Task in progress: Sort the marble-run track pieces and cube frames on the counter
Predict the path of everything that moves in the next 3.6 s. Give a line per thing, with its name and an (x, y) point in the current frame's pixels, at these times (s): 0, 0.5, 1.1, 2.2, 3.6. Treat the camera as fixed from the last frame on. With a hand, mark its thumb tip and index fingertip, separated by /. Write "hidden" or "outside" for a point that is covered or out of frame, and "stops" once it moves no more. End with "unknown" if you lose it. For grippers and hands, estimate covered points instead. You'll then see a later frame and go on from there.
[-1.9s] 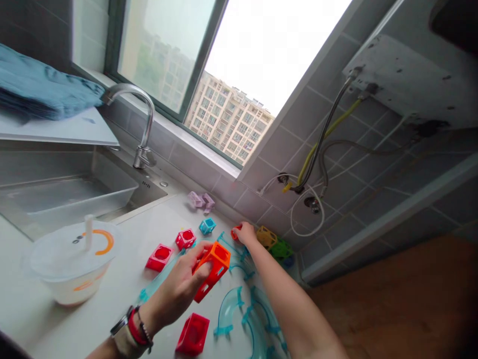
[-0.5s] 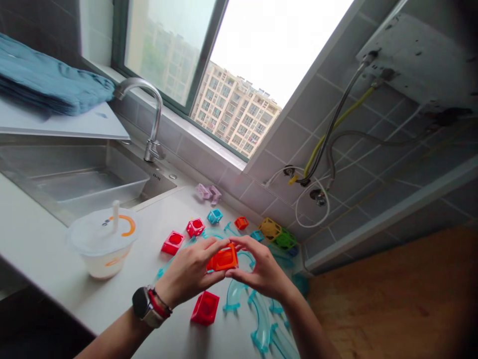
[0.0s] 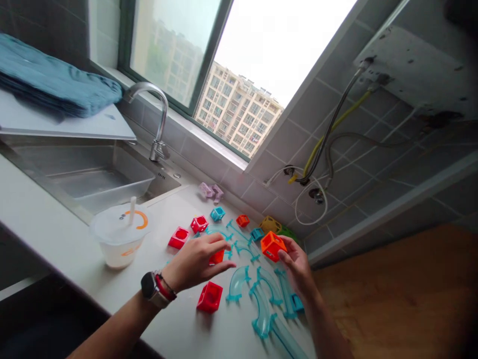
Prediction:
orange cube frame: (273, 246) (269, 321) (247, 352) (258, 349) (243, 343)
orange cube frame: (217, 256) (193, 281) (133, 313) (154, 275) (152, 274)
left hand: (236, 269)/(233, 256) (210, 270)/(210, 275) (146, 281)/(157, 285) (172, 280)/(173, 259) (218, 331)/(206, 352)
right hand: (280, 254)/(278, 241) (278, 338)/(275, 311) outside/(252, 338) outside/(260, 352) (296, 297)/(294, 294)

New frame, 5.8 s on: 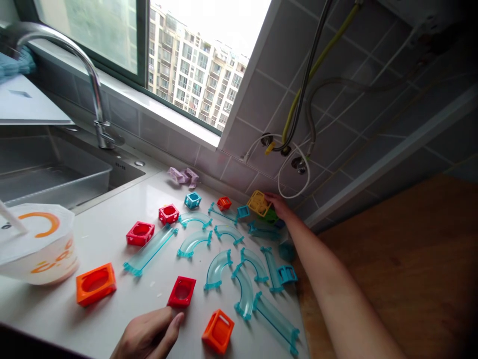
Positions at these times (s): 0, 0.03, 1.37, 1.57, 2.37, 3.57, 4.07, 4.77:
blue cube frame: (243, 212) (243, 212) (238, 204) (241, 206) (242, 215) (231, 218) stops
yellow cube frame: (262, 205) (262, 205) (260, 208) (262, 209) (260, 211) outside outside outside
yellow cube frame: (255, 201) (256, 201) (253, 204) (255, 205) (252, 208) outside outside outside
right hand: (264, 194)/(263, 194) (264, 194)/(262, 194) (262, 198)/(262, 197) (265, 199)/(265, 199) (265, 198)/(264, 199) outside outside outside

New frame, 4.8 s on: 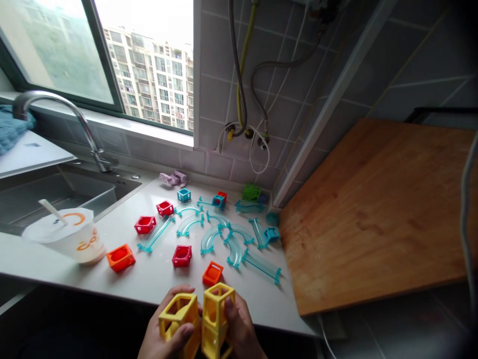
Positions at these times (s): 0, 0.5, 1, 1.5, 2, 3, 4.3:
yellow cube frame: (218, 304) (230, 282) (229, 286) (256, 216) (238, 215) (230, 214) (230, 214)
yellow cube frame: (215, 339) (214, 303) (217, 304) (253, 297) (247, 270) (239, 241) (205, 189)
yellow cube frame: (187, 342) (189, 335) (191, 329) (211, 297) hidden hidden (210, 238)
yellow cube frame: (179, 315) (180, 314) (191, 310) (225, 291) (219, 265) (214, 237) (206, 247)
left hand: (195, 319)/(188, 291) (204, 319)/(188, 295) (212, 316)/(201, 293) (227, 313)/(235, 283) (222, 259)/(232, 260) (211, 249)/(222, 225) (219, 259)/(213, 231)
right hand: (230, 298)/(214, 297) (233, 282)/(226, 271) (226, 297)/(222, 285) (254, 216)/(258, 211) (238, 215)/(241, 212) (228, 251)/(236, 228) (200, 190)/(205, 186)

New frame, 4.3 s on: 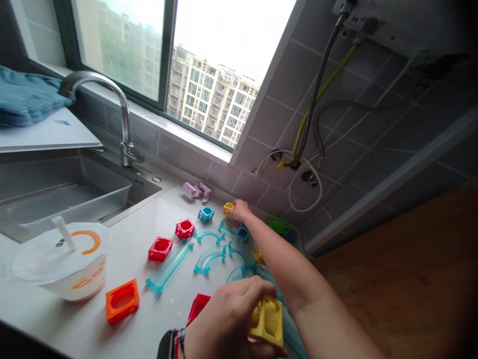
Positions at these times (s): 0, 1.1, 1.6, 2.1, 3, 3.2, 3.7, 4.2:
yellow cube frame: (269, 314) (224, 264) (227, 270) (261, 211) (257, 219) (257, 219) (256, 217) (264, 205)
yellow cube frame: (265, 331) (221, 291) (220, 300) (217, 311) (219, 303) (221, 301) (222, 301) (231, 307)
left hand: outside/(278, 306) (212, 232)/(240, 256) (218, 238)/(241, 265) (231, 253)/(248, 269) (235, 258)/(230, 282) (236, 257)/(231, 280) (238, 258)/(233, 280) (247, 265)/(240, 285)
right hand: (226, 211)/(231, 207) (225, 266)/(234, 256) (229, 275)/(240, 264) (263, 206)/(273, 213) (254, 215)/(257, 212) (254, 215)/(257, 213) (253, 219)/(256, 215) (260, 207)/(262, 203)

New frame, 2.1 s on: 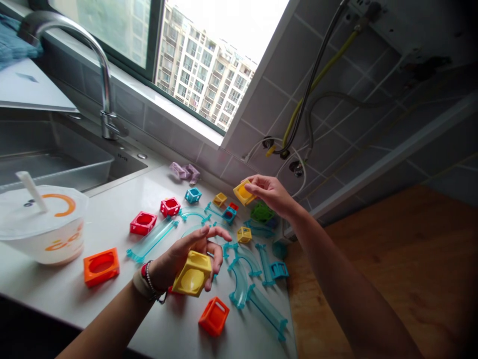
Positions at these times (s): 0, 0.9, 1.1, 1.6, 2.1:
yellow cube frame: (244, 191) (244, 204) (243, 205) (242, 202) (251, 191)
yellow cube frame: (193, 274) (196, 268) (198, 267) (199, 267) (207, 272)
left hand: (211, 226)/(226, 241) (215, 232)/(209, 252) (216, 232)/(210, 251) (218, 232)/(212, 251) (226, 238)/(217, 255)
right hand: (246, 187)/(256, 194) (241, 200)/(244, 198) (241, 201)/(244, 199) (239, 204)/(243, 201) (247, 192)/(248, 189)

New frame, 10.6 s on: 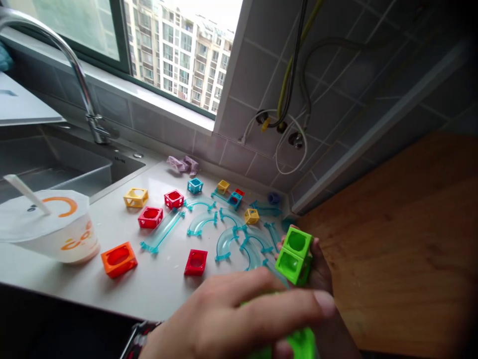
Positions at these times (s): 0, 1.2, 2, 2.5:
green cube frame: (297, 242) hidden (209, 171) (171, 177)
green cube frame: (291, 266) (292, 268) (280, 269) hidden
joined green cube frames: hidden (277, 300) (252, 303) hidden

